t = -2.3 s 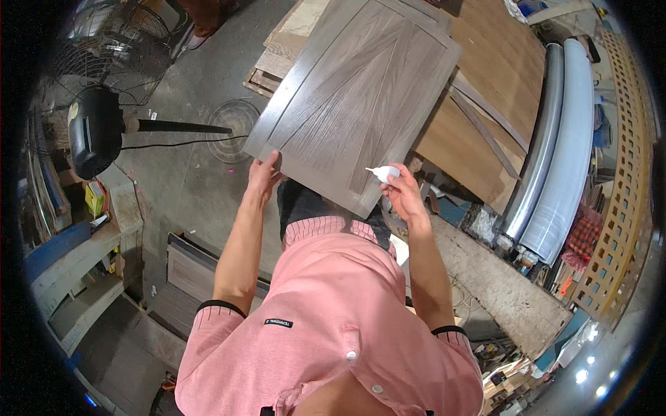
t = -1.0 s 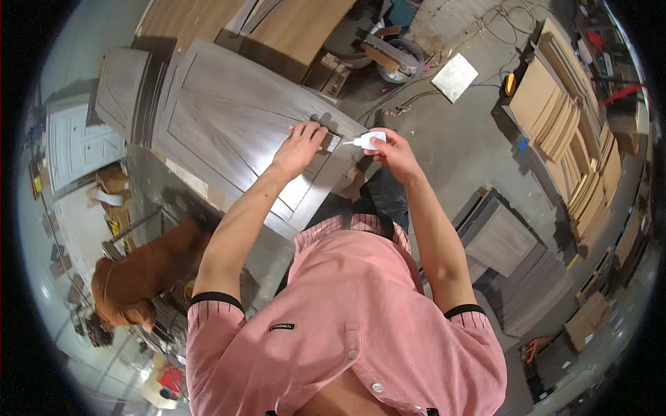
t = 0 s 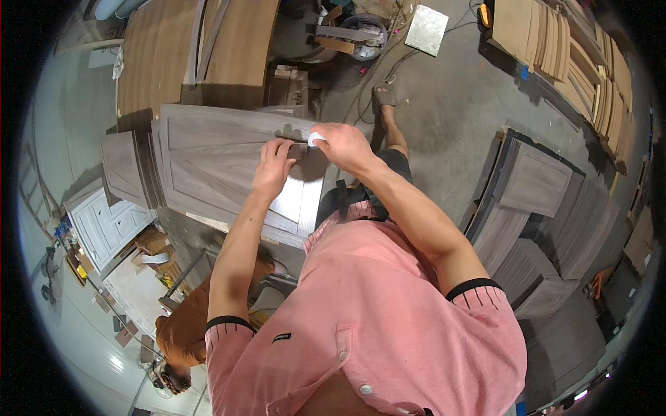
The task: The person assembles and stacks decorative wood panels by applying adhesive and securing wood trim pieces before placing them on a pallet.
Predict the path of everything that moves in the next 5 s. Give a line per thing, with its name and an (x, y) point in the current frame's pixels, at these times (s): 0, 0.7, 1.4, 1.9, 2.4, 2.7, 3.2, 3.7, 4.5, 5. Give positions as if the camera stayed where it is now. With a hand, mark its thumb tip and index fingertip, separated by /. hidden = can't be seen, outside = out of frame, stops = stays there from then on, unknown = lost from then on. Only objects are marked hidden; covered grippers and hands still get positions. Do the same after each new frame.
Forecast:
small white glue bottle: (316, 139) (331, 133) (351, 110) (310, 93) (290, 84) (289, 81) (279, 87) stops
gray wood door panel with V-shaped trim: (242, 168) (243, 168) (243, 169) (228, 165) (227, 164) (224, 161) (230, 163) (239, 170) (233, 154) (231, 154)
left hand: (293, 161)/(290, 142) (293, 159)/(292, 140) (306, 150)/(277, 116) (311, 150)/(261, 138) (316, 153)/(270, 142) (317, 154)/(269, 142) (316, 153)/(268, 140) (306, 144)/(271, 133) (306, 147)/(261, 143) (309, 149)/(257, 143)
right hand: (316, 142)/(315, 133) (332, 135)/(330, 125) (359, 107)/(356, 101) (325, 98)/(321, 82) (301, 89)/(300, 83) (301, 89)/(305, 84) (324, 131)/(334, 124) (318, 145)/(319, 117) (321, 140)/(327, 105) (317, 141)/(322, 107)

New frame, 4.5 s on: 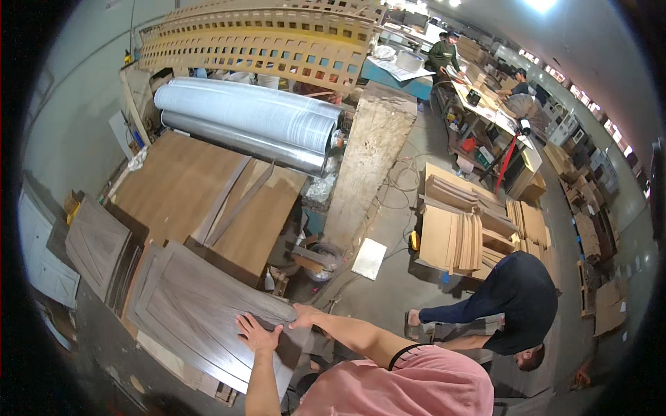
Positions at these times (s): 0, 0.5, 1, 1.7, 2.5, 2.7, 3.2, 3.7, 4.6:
gray wood door panel with V-shaped trim: (216, 314) (215, 313) (215, 313) (219, 322) (224, 323) (225, 322) (224, 320) (222, 321) (235, 331)
left hand: (282, 329)/(244, 315) (283, 331)/(241, 315) (284, 329)/(243, 315) (284, 325)/(248, 311) (269, 382)/(243, 391) (270, 381)/(250, 390) (271, 382)/(253, 389) (269, 382)/(251, 390) (281, 400)/(263, 404)

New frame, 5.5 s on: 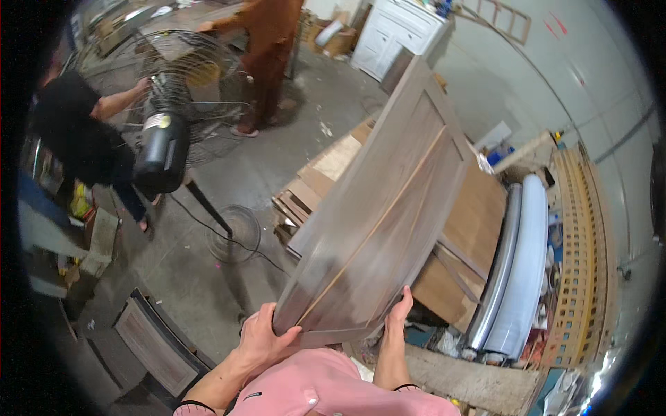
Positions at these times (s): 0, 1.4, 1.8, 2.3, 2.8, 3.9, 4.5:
gray wood door panel with V-shaped trim: (380, 213) (113, 356) (105, 364) (94, 371) (95, 368) hidden hidden
left hand: (299, 332)/(276, 305) (152, 392)/(160, 388) (136, 390)/(144, 389) (116, 392)/(125, 398) (152, 346)/(156, 345) (247, 269)/(249, 266) (361, 235)/(367, 223)
right hand: (406, 287)/(398, 283) (87, 314)/(94, 309) (84, 321)/(87, 311) (78, 334)/(80, 328) (156, 313)/(159, 308) (262, 266)/(265, 261) (417, 255)/(426, 254)

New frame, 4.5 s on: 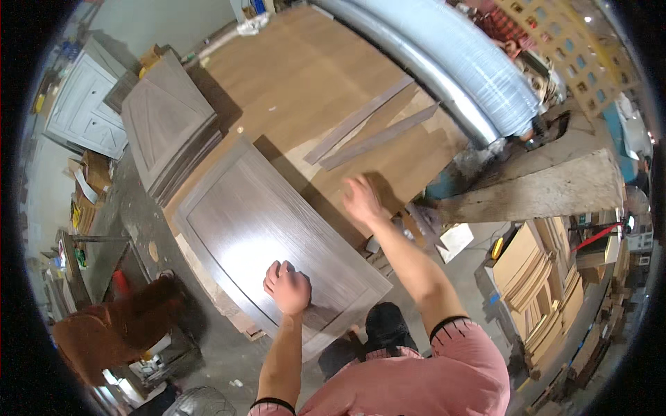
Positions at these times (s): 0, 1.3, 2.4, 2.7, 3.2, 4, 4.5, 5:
long gray wood trim strip: (359, 118) (350, 229) (285, 298) (267, 272) (283, 246) (280, 240) (277, 238) (280, 227)
left hand: (300, 273)/(285, 262) (309, 293)/(297, 281) (257, 295)/(248, 267) (216, 254)/(203, 220) (227, 220)/(213, 191) (236, 221)/(226, 191) (238, 222)/(228, 192) (253, 228)/(241, 197)
right hand: (345, 194)/(347, 178) (466, 193)/(458, 185) (346, 323)/(355, 308) (309, 297)/(319, 281) (315, 277)/(328, 262) (318, 275)/(331, 260) (321, 274)/(332, 260) (333, 274)/(343, 260)

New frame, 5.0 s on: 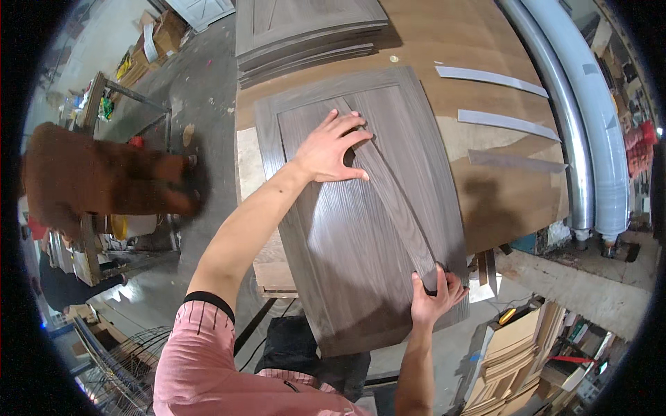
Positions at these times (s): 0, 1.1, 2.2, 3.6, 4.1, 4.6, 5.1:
long gray wood trim strip: (390, 194) (396, 195) (394, 179) (393, 205) (388, 175) (378, 170) (411, 218)
left hand: (363, 179)/(370, 134) (374, 173)/(378, 131) (363, 82)/(348, 62) (417, 165)/(413, 126) (377, 93)/(365, 70) (357, 87)/(347, 63) (372, 88)/(373, 69)
right hand: (414, 277)/(437, 268) (431, 267)/(447, 256) (417, 202)/(448, 187) (457, 270)/(471, 262) (434, 233)/(461, 218) (444, 245)/(466, 235) (449, 253)/(461, 251)

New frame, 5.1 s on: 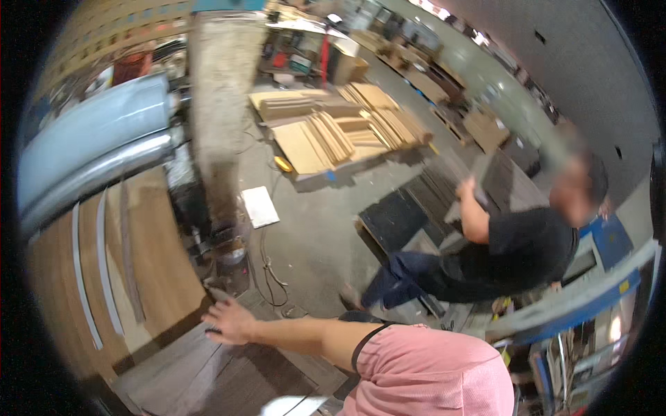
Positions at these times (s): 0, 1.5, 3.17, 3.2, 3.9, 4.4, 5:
long gray wood trim strip: (203, 381) (199, 364) (203, 367) (203, 367) (208, 361) (208, 362) (203, 366)
left hand: (141, 410)/(131, 414) (174, 374)/(156, 382) stops
right hand: (212, 336)/(208, 317) (201, 349)/(197, 330) (204, 347)/(200, 329) stops

